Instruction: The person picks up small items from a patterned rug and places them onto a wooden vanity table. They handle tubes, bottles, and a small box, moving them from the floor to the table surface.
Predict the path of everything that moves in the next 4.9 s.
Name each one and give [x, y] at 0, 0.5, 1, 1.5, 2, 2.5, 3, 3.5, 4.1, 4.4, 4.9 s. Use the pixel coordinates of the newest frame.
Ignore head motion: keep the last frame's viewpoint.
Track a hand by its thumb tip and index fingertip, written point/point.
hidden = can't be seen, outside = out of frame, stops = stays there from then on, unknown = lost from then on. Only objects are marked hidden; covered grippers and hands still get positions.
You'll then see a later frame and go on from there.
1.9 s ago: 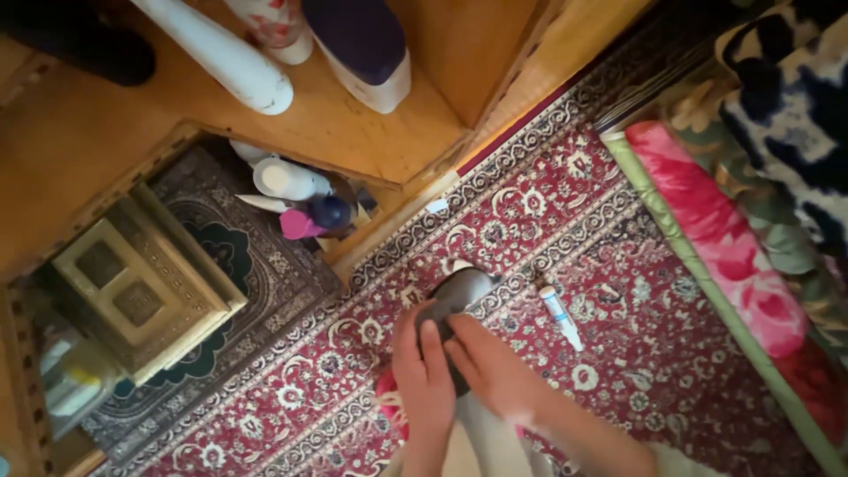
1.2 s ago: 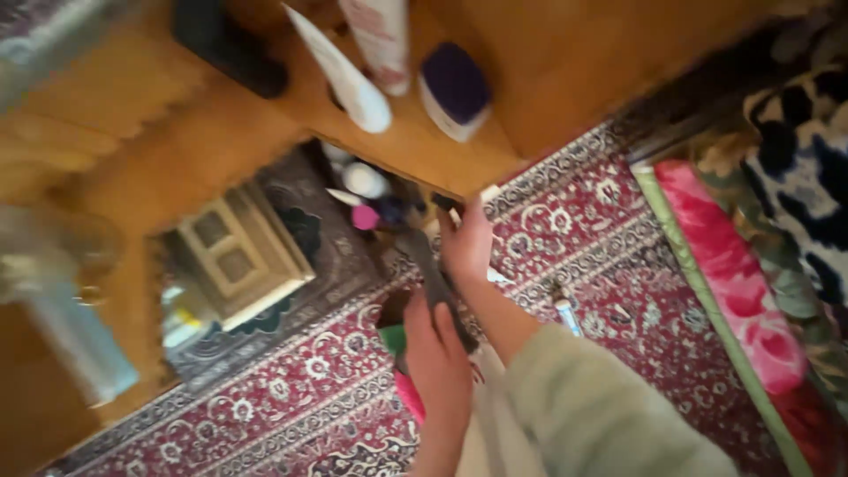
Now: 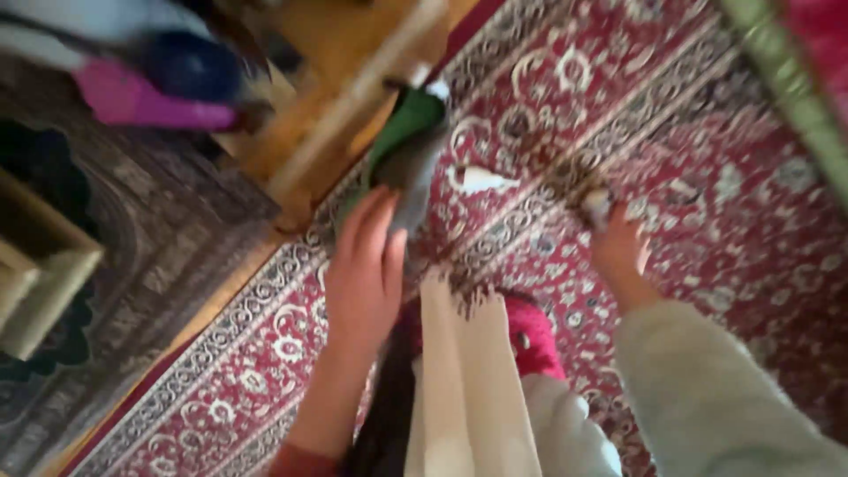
dark gray and green cleaning cloth: [400, 166] [427, 300] [404, 352] [395, 362] [420, 259] [394, 171] [399, 274] [394, 284] [387, 296] [352, 345] outside
small white and blue tube: [612, 223] hidden [268, 140] [315, 10] [323, 28] hidden hidden hidden hidden hidden hidden
small white dropper bottle: [482, 179] [482, 179] [483, 181] [484, 183] [484, 183] [454, 153] [390, 90] [400, 88] [409, 87] hidden hidden
left hand: [400, 233]/[393, 194] [411, 219]/[413, 205] [321, 294]/[340, 270] [334, 321]/[349, 294] [414, 244]/[416, 234] [389, 187]/[388, 152] [326, 242]/[325, 222] [345, 270]/[350, 242] [315, 272]/[314, 240] [234, 325]/[252, 271] outside
right hand: [590, 229]/[618, 203] [473, 275]/[446, 235] [332, 197]/[352, 106] [307, 39]/[343, 17] [491, 200]/[500, 173] [430, 221]/[431, 205] [373, 77]/[392, 53] [354, 59]/[385, 15] [379, 97]/[396, 58] [400, 158]/[414, 108] outside

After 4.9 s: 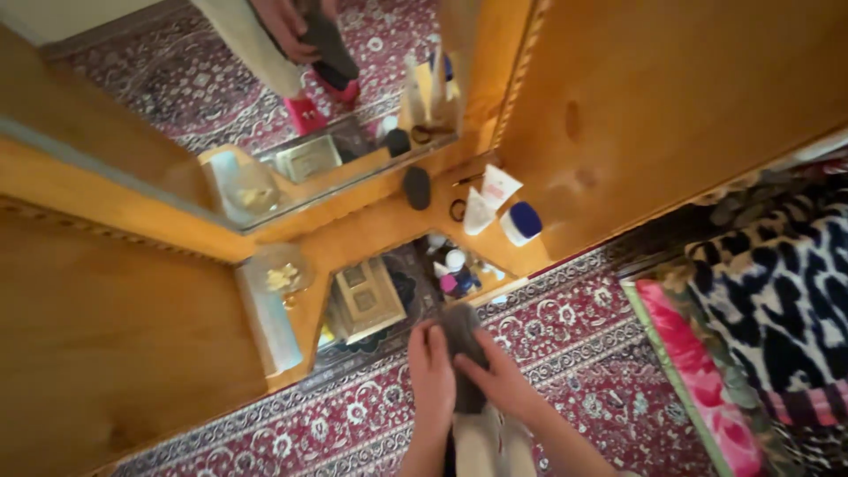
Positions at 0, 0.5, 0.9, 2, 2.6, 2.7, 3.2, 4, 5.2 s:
dark gray and green cleaning cloth: [464, 355] [459, 356] [491, 335] [525, 436] [490, 390] [491, 390] [483, 368] [484, 363] [498, 375]
plain white cream tube: [477, 213] [487, 225] [481, 346] [550, 352] [497, 277] [490, 272] [489, 270] stops
white jar with navy lid: [521, 223] [521, 223] [521, 223] [521, 223] [521, 223] [521, 223] [521, 223] [488, 374] hidden
left hand: [431, 331]/[437, 325] [427, 339]/[426, 326] [480, 336]/[475, 330] [497, 389]/[492, 382] [472, 367]/[466, 360] [474, 364]/[468, 356] [464, 336]/[457, 329] [456, 351]/[459, 347] [478, 359]/[470, 346]
right hand: [458, 359]/[459, 333] [491, 228]/[500, 214] [487, 371]/[484, 358] [579, 334]/[566, 343] [507, 281]/[509, 278] [500, 273]/[511, 262] [507, 297]/[513, 291] [508, 392]/[495, 354] [520, 314]/[529, 311]

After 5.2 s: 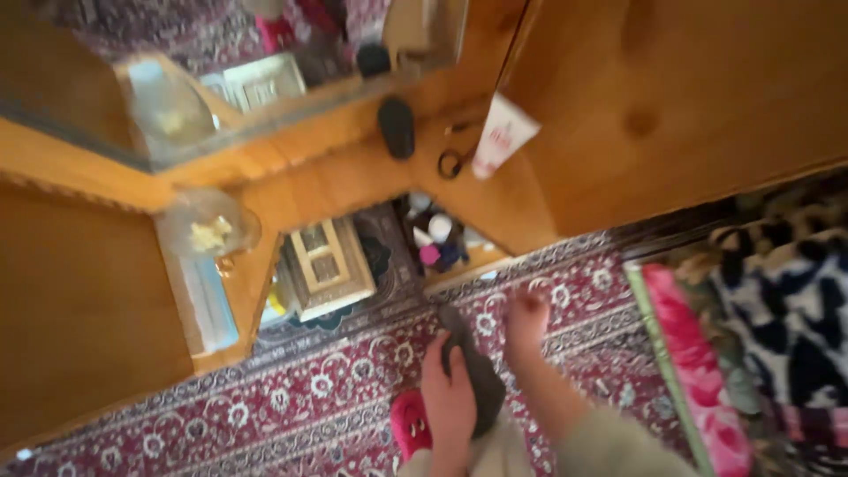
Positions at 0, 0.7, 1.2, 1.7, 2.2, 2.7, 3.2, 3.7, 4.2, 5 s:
dark gray and green cleaning cloth: [477, 374] [399, 293] [492, 436] [459, 429] [455, 408] [452, 407] [433, 396] [414, 376] [406, 361] [399, 323]
white aloe lotion tube with red lettering: [501, 135] [440, 325] [562, 314] [521, 266] [517, 275] [494, 253] stops
pair of makeup pencils: [466, 133] [466, 133] [466, 133] [466, 133] [466, 133] [466, 133] [466, 133] [466, 133] [466, 133] [447, 208]
left hand: [454, 354]/[447, 336] [458, 355]/[409, 299] [463, 390]/[471, 390] [436, 410]/[445, 412] [433, 396]/[440, 397] [431, 397]/[437, 397] [401, 378]/[411, 383] [382, 359]/[393, 359] [378, 349]/[391, 355] [367, 323]/[377, 309]
right hand: [510, 300]/[521, 297] [457, 367]/[457, 340] [536, 326]/[545, 313] [512, 271]/[516, 267] [511, 285]/[522, 278] [493, 261]/[493, 258] [493, 286]/[504, 283] [463, 238]/[467, 239] [488, 172]/[478, 160] [448, 193]/[421, 227]

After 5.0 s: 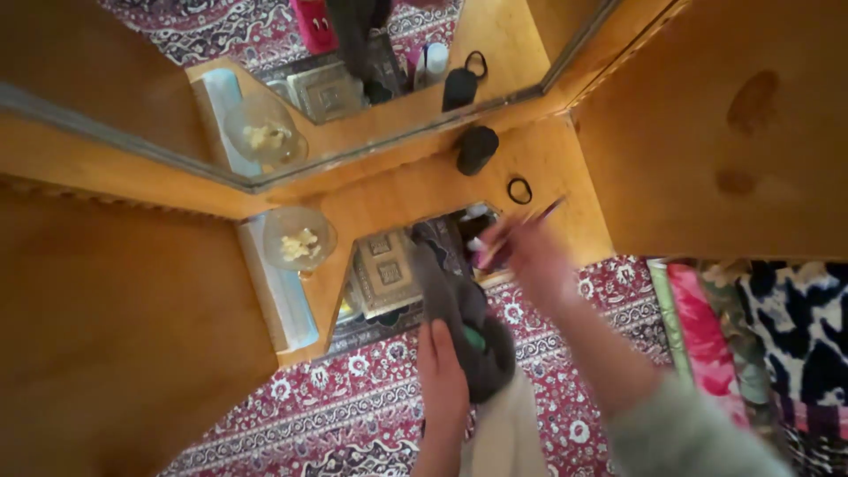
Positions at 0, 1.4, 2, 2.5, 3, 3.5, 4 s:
dark gray and green cleaning cloth: [466, 325] [422, 352] [410, 369] [406, 374] [417, 415] [336, 467] [281, 446]
pair of makeup pencils: [523, 228] [488, 327] [441, 319] hidden hidden hidden hidden
light blue comb: [282, 298] [282, 298] [282, 298] [282, 298] [282, 298] [282, 298] [267, 355]
left hand: [440, 325]/[442, 310] [408, 320]/[406, 322] [399, 344]/[398, 342] [401, 349]/[400, 351] [408, 391]/[406, 392] [377, 408]/[383, 418] [257, 448]/[277, 434]
right hand: [521, 212]/[492, 241] [472, 315]/[468, 314] [451, 305]/[453, 304] [434, 331]/[442, 313] [425, 318]/[431, 315] [275, 335]/[307, 307] [293, 420]/[298, 418]

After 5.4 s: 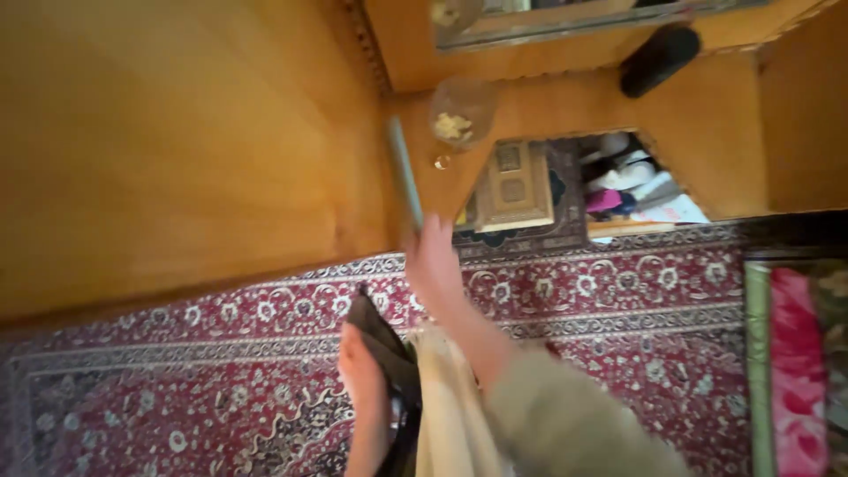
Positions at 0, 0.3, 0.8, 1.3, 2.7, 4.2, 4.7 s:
dark gray and green cleaning cloth: [384, 347] [445, 340] [514, 376] [522, 348] [481, 306] [469, 340] [461, 343]
light blue comb: [405, 172] [481, 329] [592, 220] [582, 208] [569, 299] hidden hidden
left hand: [350, 330]/[358, 327] [424, 319]/[435, 327] [499, 352]/[502, 358] [509, 325]/[512, 335] [501, 274]/[492, 277] [471, 304]/[468, 307] [463, 314]/[463, 321]
right hand: [413, 242]/[421, 237] [507, 393]/[512, 372] [609, 281]/[610, 269] [584, 248]/[590, 237] [572, 329]/[569, 325] [486, 282]/[484, 280] [529, 265]/[524, 270]

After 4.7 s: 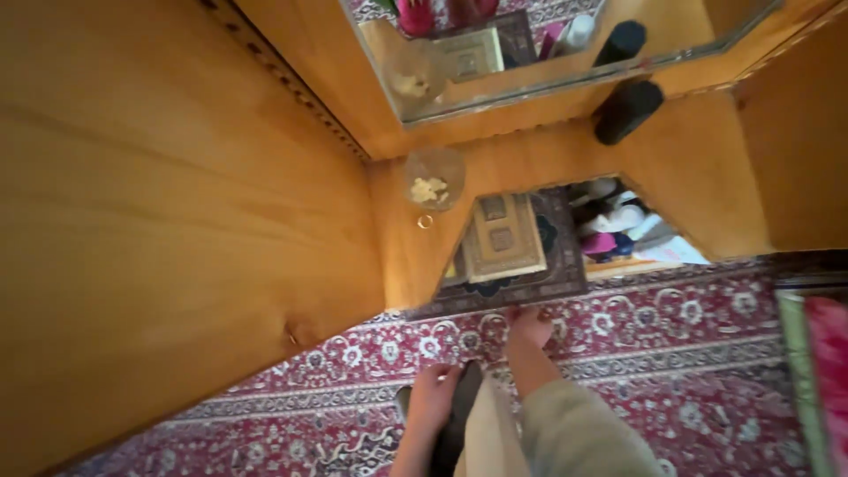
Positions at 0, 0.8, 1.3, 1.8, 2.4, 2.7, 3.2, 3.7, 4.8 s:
dark gray and green cleaning cloth: [458, 397] [465, 414] [466, 412] [454, 445] [452, 334] [471, 333] [458, 427] [433, 358] [496, 390]
glass bowl with pale yellow pieces: [433, 179] [379, 203] [384, 203] [384, 203] [427, 240] [445, 241] [437, 349] hidden hidden
ornate gold box: [502, 236] [502, 236] [502, 236] [502, 236] [502, 236] [513, 236] [542, 232] stops
left hand: [458, 367]/[461, 373] [461, 377]/[464, 380] [466, 370]/[471, 372] [460, 383]/[472, 374] [491, 374]/[496, 371] [483, 375]/[486, 376] [433, 382]/[434, 384] [413, 335]/[401, 324] [486, 347]/[487, 339]
right hand: [530, 307]/[527, 311] [382, 237]/[400, 159] [423, 235]/[416, 214] [380, 206]/[405, 209] [439, 255]/[439, 234] [457, 258]/[455, 236] [447, 354]/[452, 341] [434, 289]/[431, 293] [555, 310]/[560, 304]

